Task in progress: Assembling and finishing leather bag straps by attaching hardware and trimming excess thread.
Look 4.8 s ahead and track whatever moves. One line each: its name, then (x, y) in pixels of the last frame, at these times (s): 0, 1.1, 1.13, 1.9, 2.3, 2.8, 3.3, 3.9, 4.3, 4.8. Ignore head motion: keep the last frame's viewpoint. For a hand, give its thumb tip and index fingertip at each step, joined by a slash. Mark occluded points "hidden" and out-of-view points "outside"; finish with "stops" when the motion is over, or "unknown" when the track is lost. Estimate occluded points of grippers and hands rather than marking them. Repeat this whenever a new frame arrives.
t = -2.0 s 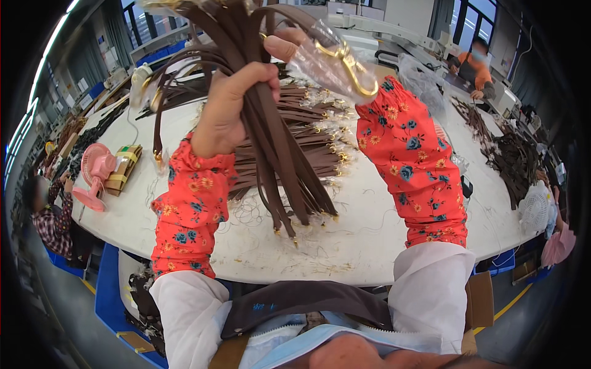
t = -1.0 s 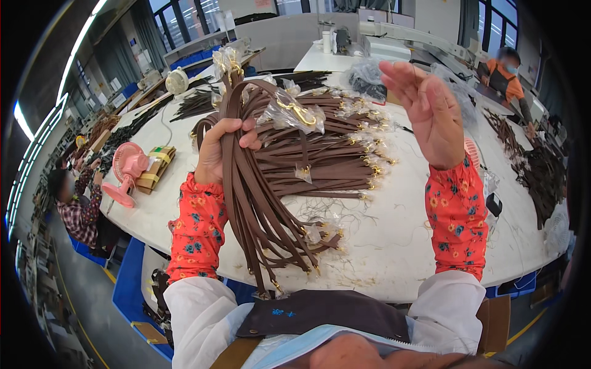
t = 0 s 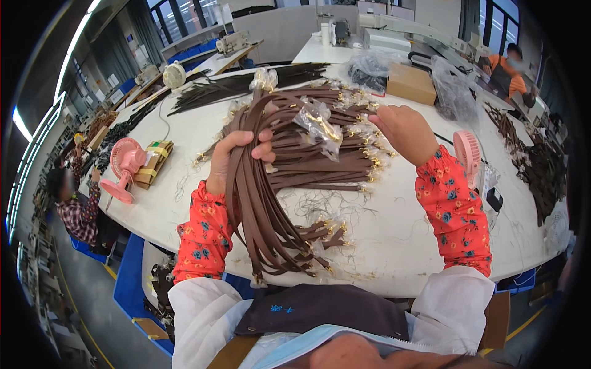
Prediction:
bundle of brown leather straps with gold clasps: (248, 171) (249, 114) (244, 108) (111, 165) (122, 174) (166, 145) (237, 137) (234, 205) (246, 212) (256, 218)
tangle of dark thread trimmings: (321, 203) (321, 203) (321, 203) (321, 203) (386, 208) hidden hidden (399, 224) stops
left hand: (248, 133)/(269, 110) (225, 58)/(226, 55) (218, 53)/(219, 50) (74, 128)/(73, 126) (86, 140)/(87, 133) (141, 107)/(145, 100) (222, 103)/(208, 92) (169, 181)/(176, 175) (179, 198)/(168, 184) (270, 234)/(279, 209)
right hand: (374, 122)/(387, 122) (340, 207)/(321, 200) (342, 203)/(324, 197) (255, 240)/(249, 224) (378, 236)/(384, 220) (330, 228)/(318, 186) (260, 207)/(247, 172) (261, 218)/(256, 197) (258, 219)/(253, 205) (322, 226)/(321, 208)

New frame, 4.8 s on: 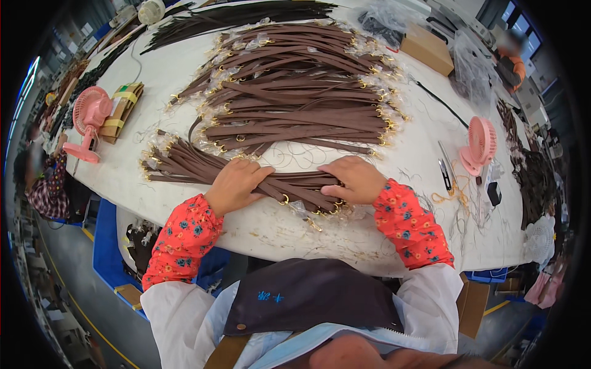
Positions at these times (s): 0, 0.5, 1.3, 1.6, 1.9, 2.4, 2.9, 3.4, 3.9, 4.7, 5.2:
bundle of brown leather straps with gold clasps: (245, 177) (243, 177) (244, 177) (242, 177) (245, 178) (247, 182) (243, 187) (236, 176) (193, 58) outside outside
left hand: (260, 195)/(272, 167) (290, 206)/(294, 168) (334, 198)/(336, 175) (324, 218)/(329, 174) (278, 207)/(292, 166) (269, 200)/(280, 181) (267, 199)/(280, 187) (257, 195)/(266, 163) (189, 84)/(180, 46) unknown
right hand: (324, 191)/(322, 169) (332, 165)/(329, 165) (336, 156)/(327, 160) (340, 157)/(330, 160) (346, 172)/(338, 166) (366, 196)/(368, 185) (397, 181)/(399, 174) (368, 190)/(361, 201) (392, 217)/(387, 198) (372, 219)/(367, 202) unknown

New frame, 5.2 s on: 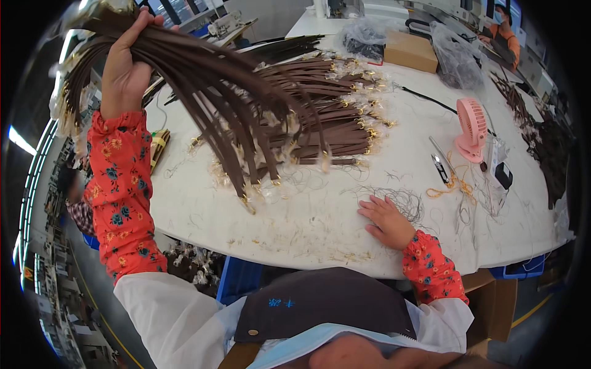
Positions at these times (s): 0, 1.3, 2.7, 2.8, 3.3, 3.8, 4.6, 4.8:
bundle of brown leather straps with gold clasps: (171, 55) (147, 53) (134, 74) (132, 77) (117, 72) (126, 95) (157, 113) (162, 107)
left hand: (134, 17)/(135, 11) (82, 26)/(92, 21) (71, 42)/(80, 36) (67, 43)/(75, 38) unknown

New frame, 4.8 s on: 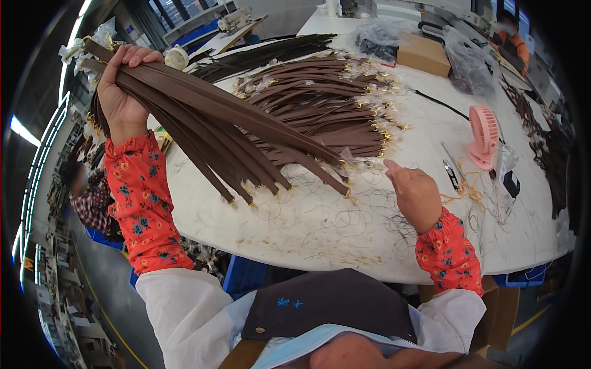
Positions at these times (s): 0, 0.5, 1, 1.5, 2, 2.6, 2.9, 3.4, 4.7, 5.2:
bundle of brown leather straps with gold clasps: (175, 100) (190, 104) (195, 108) (168, 114) (163, 104) (170, 109) (157, 119) (145, 134) (181, 56) (229, 58)
left hand: (123, 48)/(120, 58) (152, 46)/(147, 59) (158, 63)/(153, 73) (121, 82)/(119, 93) (105, 54)/(102, 64) (92, 48)/(93, 50) (79, 79)/(85, 72) (57, 93)/(68, 69) (145, 8)/(145, 18) outside/(174, 2)
right hand: (392, 177)/(391, 169) (365, 167)/(363, 191) (387, 203)/(388, 222) (448, 208)/(443, 225) (375, 205)/(367, 194) (294, 201)/(289, 169) (285, 252)/(262, 239) (300, 194)/(298, 179) (296, 189)/(304, 128) (267, 179)/(286, 101)

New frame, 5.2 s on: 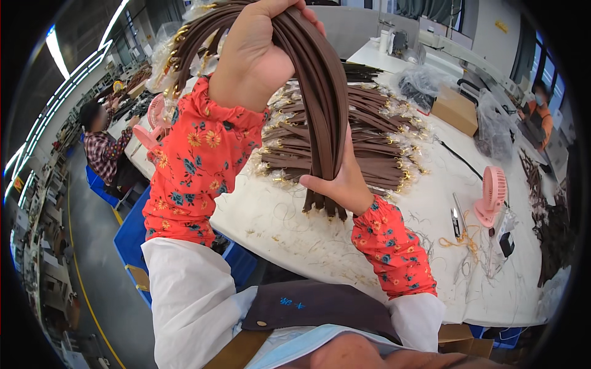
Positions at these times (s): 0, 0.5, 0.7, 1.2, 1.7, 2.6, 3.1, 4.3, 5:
bundle of brown leather straps with gold clasps: (314, 65) (321, 111) (311, 127) (340, 107) (407, 67) (434, 28) (301, 74) (259, 166) (222, 140)
left hand: outside (288, 42)/(293, 47) (264, 68)/(271, 71) (279, 168)/(309, 172) (222, 151)/(209, 144) (251, 216)/(255, 197) (269, 130)/(213, 59) (200, 194)/(201, 176) (199, 160)/(198, 154)
right hand: (303, 180)/(338, 119) (329, 218)/(290, 183) (328, 223)/(310, 197) (354, 112)/(340, 86) (441, 86)/(426, 50) (473, 44)/(464, 21) (284, 74)/(272, 46) (322, 138)/(301, 123) (277, 122)/(275, 117)

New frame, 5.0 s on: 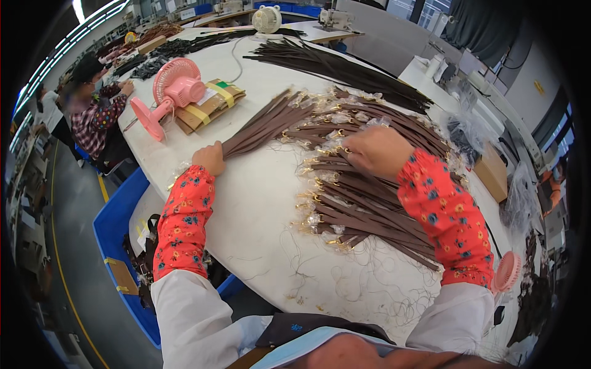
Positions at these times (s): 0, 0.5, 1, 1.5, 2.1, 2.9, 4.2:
bundle of brown leather straps with gold clasps: (374, 226) (374, 226) (374, 226) (374, 226) (374, 226) (391, 228) (479, 211)
left hand: (215, 158)/(214, 149) (215, 170)/(214, 143) (193, 171)/(200, 150) (263, 188)/(269, 170) (360, 311)/(376, 284) (370, 234)/(380, 214) (445, 221)/(473, 196)
right hand: (351, 154)/(347, 145) (380, 352)/(351, 364) (401, 368)/outside outside (423, 309)/(428, 294) (397, 249)/(407, 217) (461, 226)/(469, 204)

